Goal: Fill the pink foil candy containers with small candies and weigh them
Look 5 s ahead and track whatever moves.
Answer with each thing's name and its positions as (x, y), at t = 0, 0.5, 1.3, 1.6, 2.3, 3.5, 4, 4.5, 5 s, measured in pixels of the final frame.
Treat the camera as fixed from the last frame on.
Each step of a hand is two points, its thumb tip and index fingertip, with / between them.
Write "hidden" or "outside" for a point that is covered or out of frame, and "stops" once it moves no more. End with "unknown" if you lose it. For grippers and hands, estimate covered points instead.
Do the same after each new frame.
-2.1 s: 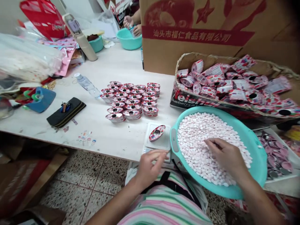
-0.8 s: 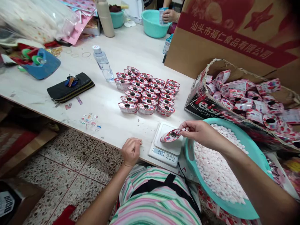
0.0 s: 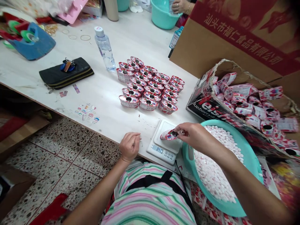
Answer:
right hand: (180, 135)/(174, 135) (181, 135)/(175, 135) (216, 141)/(213, 140) (205, 155)/(204, 150) (201, 153)/(198, 153) (204, 141)/(200, 142) (179, 134)/(175, 133) (209, 139)/(205, 135) (214, 150)/(210, 148)

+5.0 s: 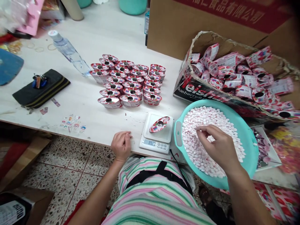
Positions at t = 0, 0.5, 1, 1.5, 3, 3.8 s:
pink foil candy container: (159, 124) (159, 124) (159, 124) (169, 121) hidden (149, 104)
left hand: (127, 135)/(132, 137) (128, 135)/(132, 137) (156, 135)/(148, 121) (166, 130)/(165, 117) unknown
right hand: (199, 133)/(196, 131) (206, 138)/(202, 134) (217, 147)/(214, 143) (223, 149)/(218, 146) (220, 147)/(215, 143) (216, 145)/(212, 142)

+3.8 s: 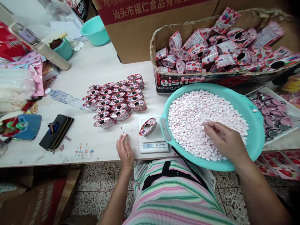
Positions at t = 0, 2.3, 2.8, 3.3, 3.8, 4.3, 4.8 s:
pink foil candy container: hidden hidden (179, 45) (158, 105) (159, 142) (162, 131) (191, 127)
left hand: (126, 143)/(127, 135) (184, 58)/(188, 50) (185, 46)/(182, 41) (153, 95)/(154, 92) (158, 147)/(158, 132) (168, 137)/(162, 123) (189, 135)/(190, 120)

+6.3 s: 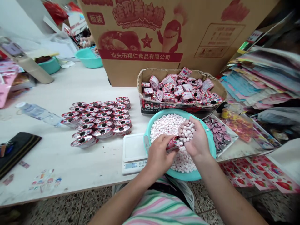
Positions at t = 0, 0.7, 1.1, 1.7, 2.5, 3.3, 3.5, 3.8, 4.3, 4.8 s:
pink foil candy container: (173, 143) (174, 145) (173, 145) (173, 144) (174, 143) (145, 139) (150, 139) (160, 142) (171, 148) (174, 150)
left hand: (175, 151)/(177, 137) (176, 152)/(176, 137) (176, 152)/(175, 138) (176, 152)/(175, 138) (176, 149)/(174, 137) (151, 144)/(142, 134) (155, 145)/(147, 134) (163, 149)/(159, 137) (175, 155)/(174, 142) (176, 157)/(174, 144)
right hand: (189, 117)/(188, 124) (185, 119)/(184, 126) (185, 120)/(184, 127) (184, 119)/(183, 130) (202, 112)/(194, 125) (168, 153)/(167, 145) (170, 150)/(168, 149) (178, 142)/(174, 141) (176, 148)/(169, 144) (178, 139)/(173, 139)

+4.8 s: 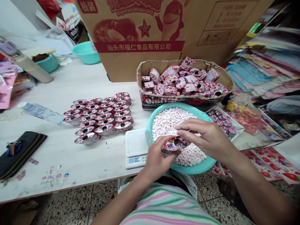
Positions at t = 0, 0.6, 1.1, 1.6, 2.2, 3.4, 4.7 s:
pink foil candy container: (176, 144) (129, 141) (136, 141) stops
left hand: (178, 152)/(176, 138) (133, 144)/(126, 137) (133, 147)/(125, 137) (96, 166)/(101, 158) (101, 166)/(106, 158) (102, 167)/(108, 159) (102, 168)/(106, 160)
right hand: (180, 134)/(175, 133) (198, 128)/(192, 130) (186, 139)/(184, 140) (176, 148)/(176, 140) (177, 145)/(177, 144) (171, 138)/(174, 136) (133, 142)/(131, 144)

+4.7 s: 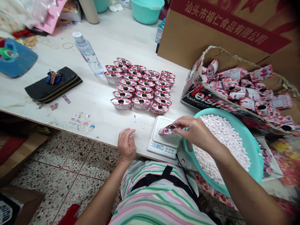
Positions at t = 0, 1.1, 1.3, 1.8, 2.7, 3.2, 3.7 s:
right hand: (175, 129)/(173, 130) (199, 127)/(199, 127) (201, 139)/(202, 133) (206, 141)/(204, 139) (178, 126)/(174, 126) (184, 125)/(182, 126) (203, 136)/(202, 134)

